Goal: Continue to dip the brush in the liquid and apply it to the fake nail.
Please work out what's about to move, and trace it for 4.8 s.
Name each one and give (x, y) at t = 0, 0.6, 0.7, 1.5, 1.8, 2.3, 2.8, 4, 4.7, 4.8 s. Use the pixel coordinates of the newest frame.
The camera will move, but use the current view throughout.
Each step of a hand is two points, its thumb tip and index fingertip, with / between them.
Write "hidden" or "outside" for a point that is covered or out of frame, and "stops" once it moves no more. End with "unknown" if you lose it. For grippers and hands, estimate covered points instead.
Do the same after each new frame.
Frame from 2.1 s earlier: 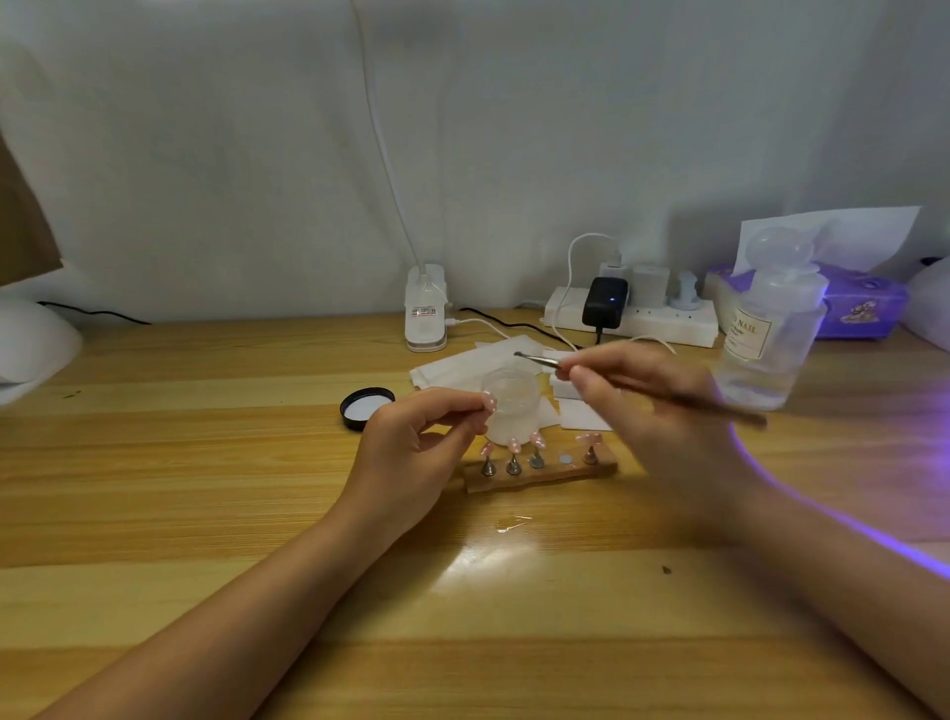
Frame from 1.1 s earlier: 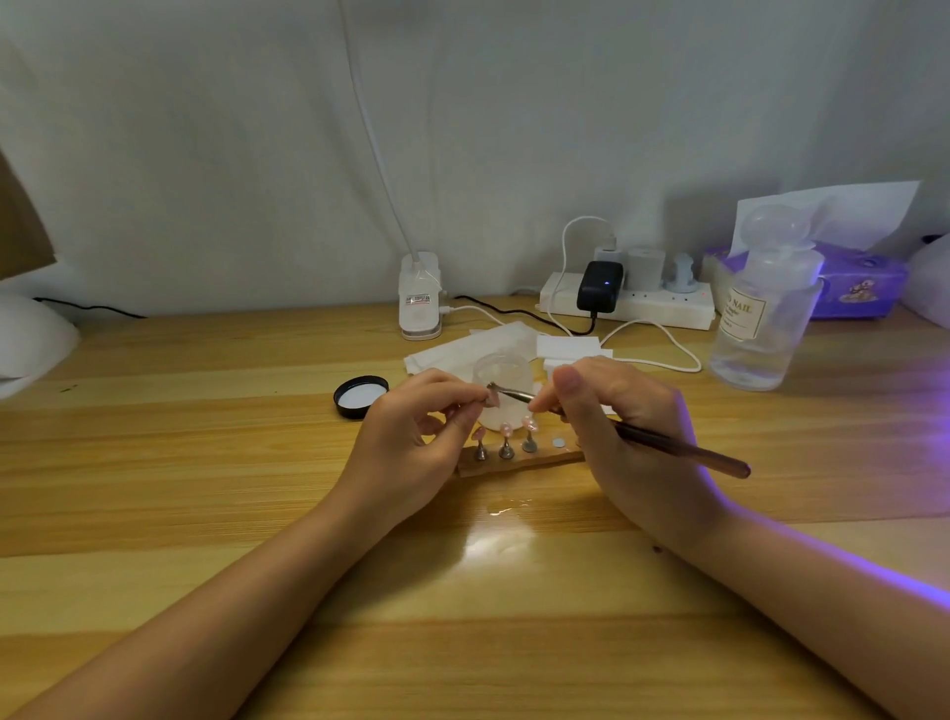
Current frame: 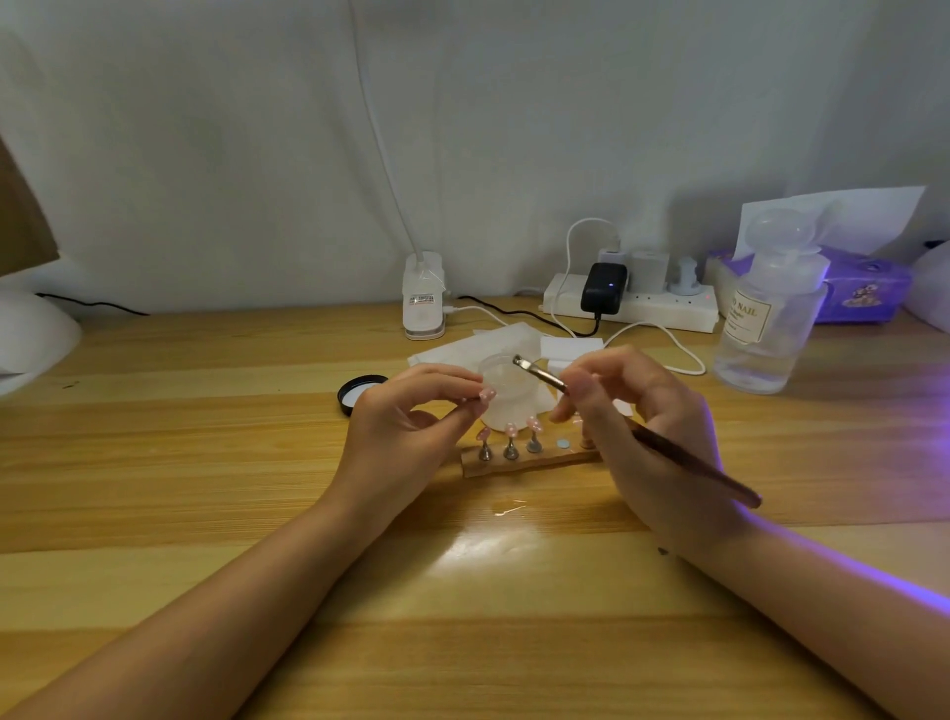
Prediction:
brown-handled nail brush: (635, 430) (624, 462) (631, 456) (625, 455) (613, 446) (623, 451) (629, 458) (613, 455) (631, 457) (618, 449)
right hand: (575, 376)/(559, 380) (576, 389)/(527, 435) (595, 381)/(536, 425) (573, 383)/(530, 432) (575, 382)/(523, 416) (574, 380)/(527, 425) (582, 383)/(529, 431) (556, 396)/(521, 426) (574, 392)/(536, 432) (566, 389)/(528, 420)

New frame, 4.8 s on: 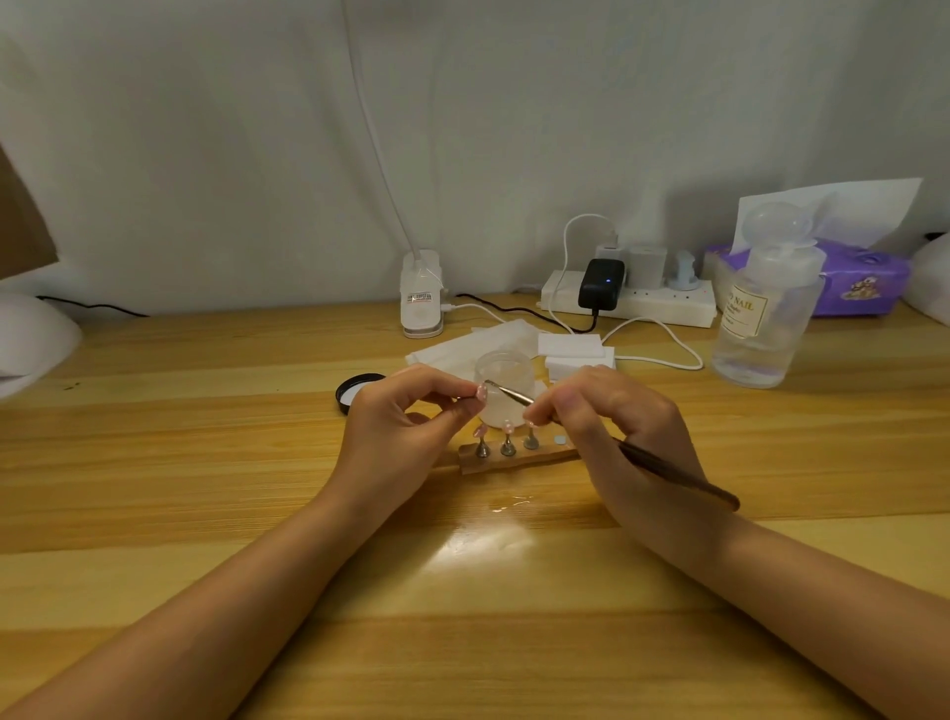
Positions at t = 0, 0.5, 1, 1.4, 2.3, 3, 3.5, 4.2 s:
brown-handled nail brush: (613, 444) (615, 442) (594, 446) (598, 444) (602, 447) (614, 460) (609, 448) (599, 414)
pink fake nail on metal holder: (481, 392) (482, 381) (478, 379) (480, 380) (482, 382) (482, 385) (485, 384) (517, 405)
left hand: (482, 402)/(485, 388) (482, 397)/(494, 373) (467, 393)/(492, 365) (467, 393)/(493, 370) (473, 393)/(496, 372) (475, 394)/(497, 376) (477, 393)/(499, 373) (516, 416)/(527, 377)
right hand: (561, 385)/(523, 416) (564, 379)/(530, 398) (533, 397)/(510, 407) (544, 388)/(514, 407) (543, 392)/(517, 417) (550, 394)/(524, 430) (550, 381)/(523, 410) (502, 429)/(533, 372)

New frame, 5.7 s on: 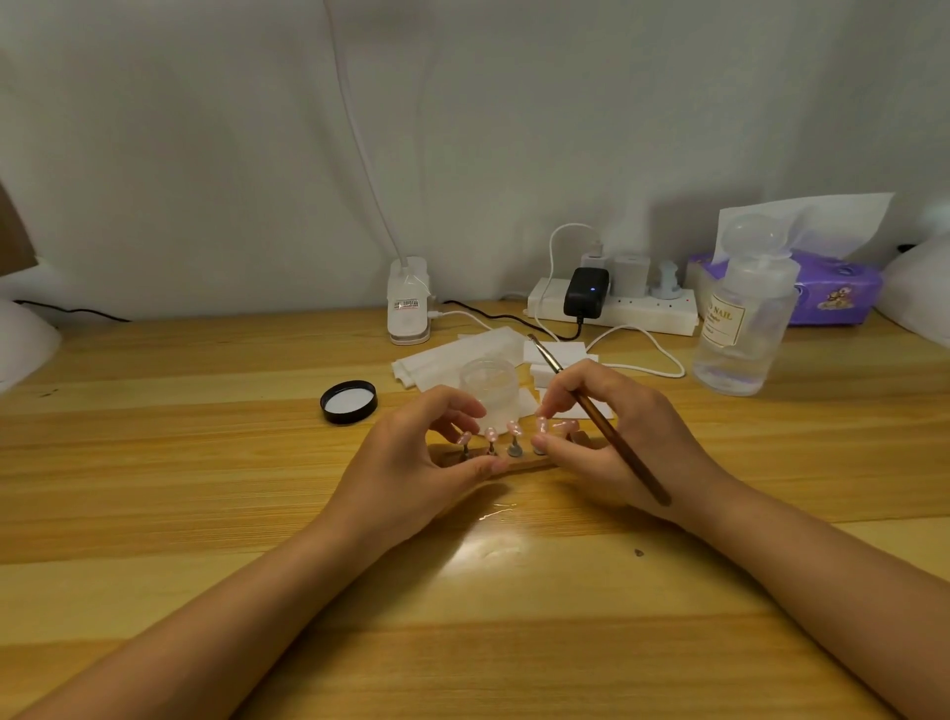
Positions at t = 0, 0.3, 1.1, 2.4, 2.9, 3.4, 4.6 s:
brown-handled nail brush: (600, 420) (615, 411) (611, 415) (515, 320) (506, 309) (564, 295) (631, 425)
pink fake nail on metal holder: (572, 430) (568, 431) (550, 400) (447, 391) (449, 389) (449, 388) (472, 398)
left hand: (513, 467)/(498, 411) (505, 467)/(494, 416) (518, 436)/(514, 396) (461, 404)/(463, 385) (458, 401)/(465, 382) (458, 403)/(464, 380) (470, 408)/(485, 385)
right hand: (525, 434)/(538, 404) (548, 440)/(569, 408) (528, 407)/(552, 384) (460, 331)/(491, 335) (453, 321)/(490, 342) (525, 264)/(537, 301) (579, 358)/(544, 397)

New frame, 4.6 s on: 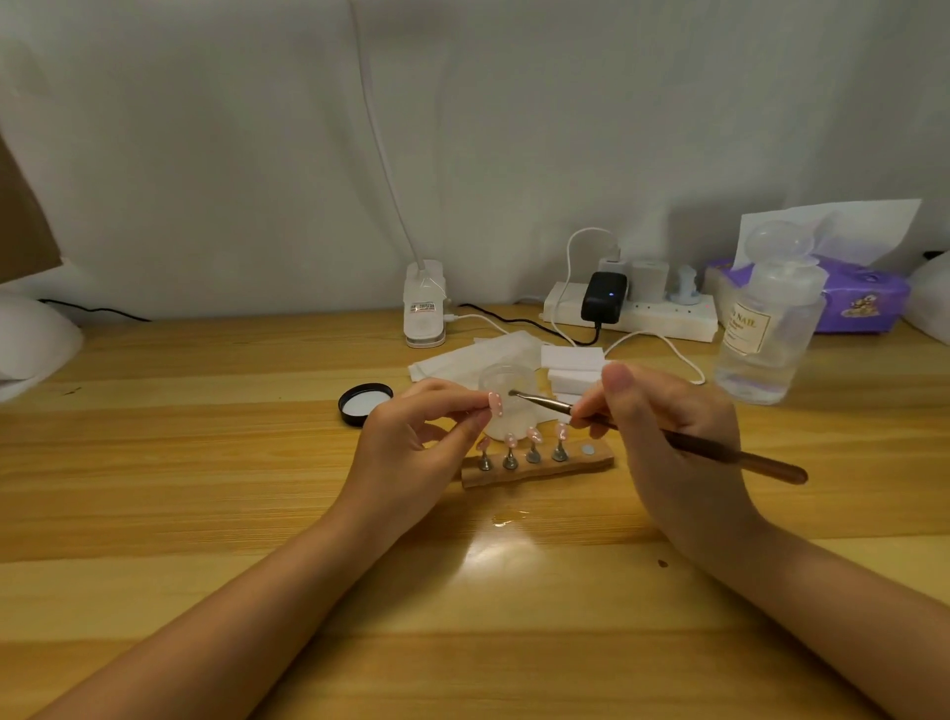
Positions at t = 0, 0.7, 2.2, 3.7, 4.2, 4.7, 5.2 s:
brown-handled nail brush: (659, 435) (645, 451) (621, 445) (618, 457) (620, 467) (629, 474) (655, 457)
right hand: (607, 367)/(570, 405) (600, 380)/(553, 431) (577, 391)/(535, 413) (584, 390)/(532, 417) (584, 392)/(526, 435) (594, 389)/(533, 444) (631, 382)/(558, 424)

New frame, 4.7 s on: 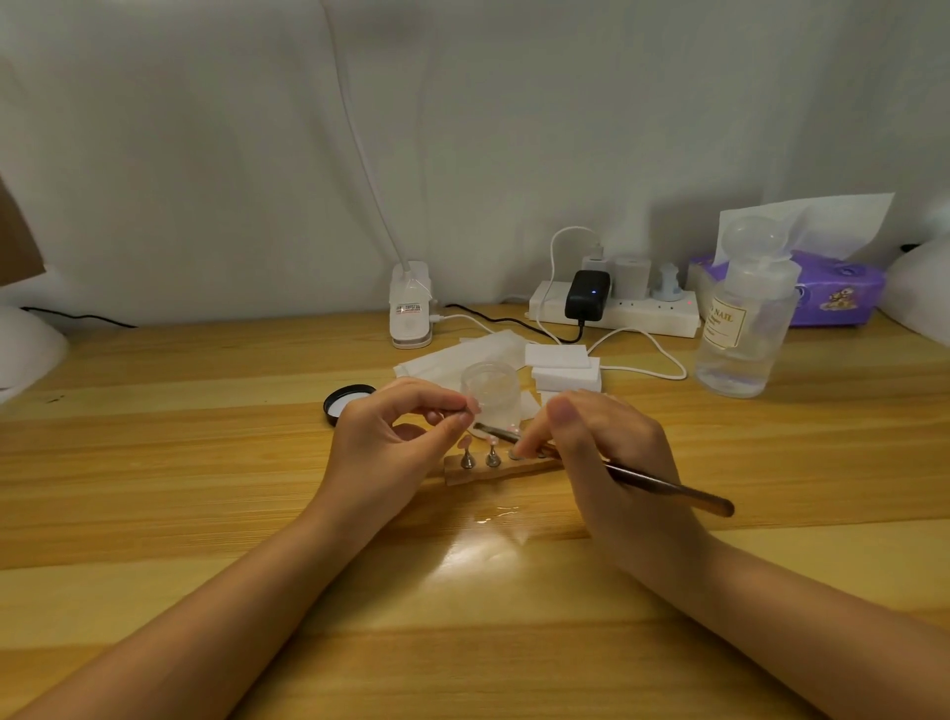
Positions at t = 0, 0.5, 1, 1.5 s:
brown-handled nail brush: (603, 468) (625, 450) (583, 429) (640, 399)
pink fake nail on metal holder: (471, 407) (474, 406) (510, 417) (572, 401)
left hand: (473, 420)/(479, 402) (477, 419)/(482, 398) (507, 429)/(519, 397) (489, 481)/(474, 414)
right hand: (565, 384)/(511, 440) (599, 377)/(533, 419) (502, 432)/(514, 390) (555, 413)/(569, 381)

